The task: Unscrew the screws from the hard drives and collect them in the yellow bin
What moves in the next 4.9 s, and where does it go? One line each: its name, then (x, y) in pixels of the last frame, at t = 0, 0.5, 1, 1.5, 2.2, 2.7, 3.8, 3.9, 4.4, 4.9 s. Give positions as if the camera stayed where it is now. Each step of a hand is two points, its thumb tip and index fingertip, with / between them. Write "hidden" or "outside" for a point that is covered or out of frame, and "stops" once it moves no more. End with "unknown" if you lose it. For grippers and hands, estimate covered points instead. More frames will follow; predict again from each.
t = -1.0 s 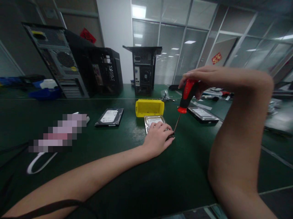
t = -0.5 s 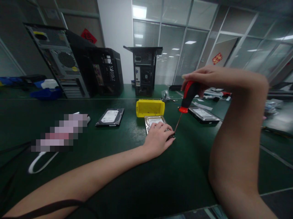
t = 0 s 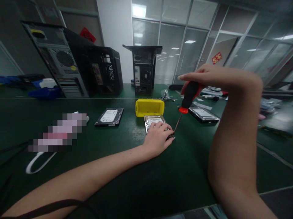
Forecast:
right hand: (178, 80)/(186, 93) (177, 78)/(181, 90) (171, 82)/(178, 91) (178, 81)/(178, 83) (179, 81)/(175, 82) (179, 74)/(181, 90) (176, 78)/(179, 90) (176, 79)/(179, 90) (173, 78)/(183, 92) (174, 72)/(180, 89)

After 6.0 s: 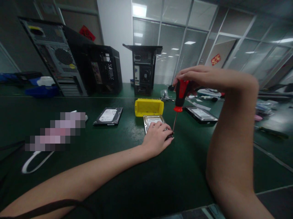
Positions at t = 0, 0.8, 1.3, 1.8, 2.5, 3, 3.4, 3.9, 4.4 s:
right hand: (176, 80)/(173, 88) (171, 86)/(178, 92) (169, 87)/(173, 91) (169, 84)/(175, 93) (172, 82)/(173, 90) (170, 87)/(173, 91) (167, 81)/(175, 92) (173, 79)/(172, 89) (169, 81)/(171, 90)

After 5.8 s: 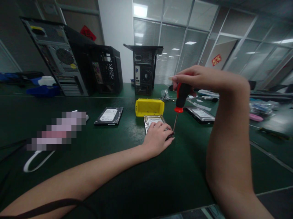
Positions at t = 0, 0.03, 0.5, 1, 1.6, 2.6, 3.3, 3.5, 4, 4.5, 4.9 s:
right hand: (169, 80)/(177, 91) (169, 80)/(177, 92) (174, 81)/(173, 90) (170, 81)/(174, 91) (170, 82)/(171, 91) (170, 82)/(172, 92) (170, 83)/(171, 90) stops

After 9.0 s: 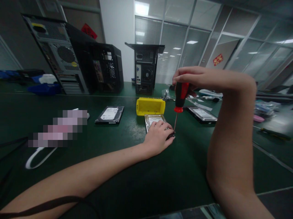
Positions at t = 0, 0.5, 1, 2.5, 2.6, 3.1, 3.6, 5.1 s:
right hand: (172, 84)/(174, 87) (171, 85)/(171, 88) (171, 85)/(178, 92) (168, 85)/(173, 90) (168, 85)/(173, 90) (166, 86)/(171, 91) (176, 70)/(176, 87) (169, 79)/(176, 91)

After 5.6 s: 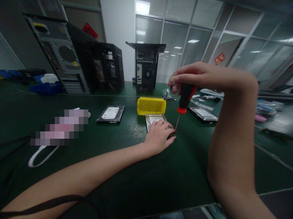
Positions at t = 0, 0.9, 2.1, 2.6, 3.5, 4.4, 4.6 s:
right hand: (171, 81)/(169, 88) (173, 81)/(169, 82) (176, 78)/(173, 83) (175, 85)/(175, 88) (175, 81)/(174, 87) (176, 79)/(169, 85) (176, 80)/(170, 84)

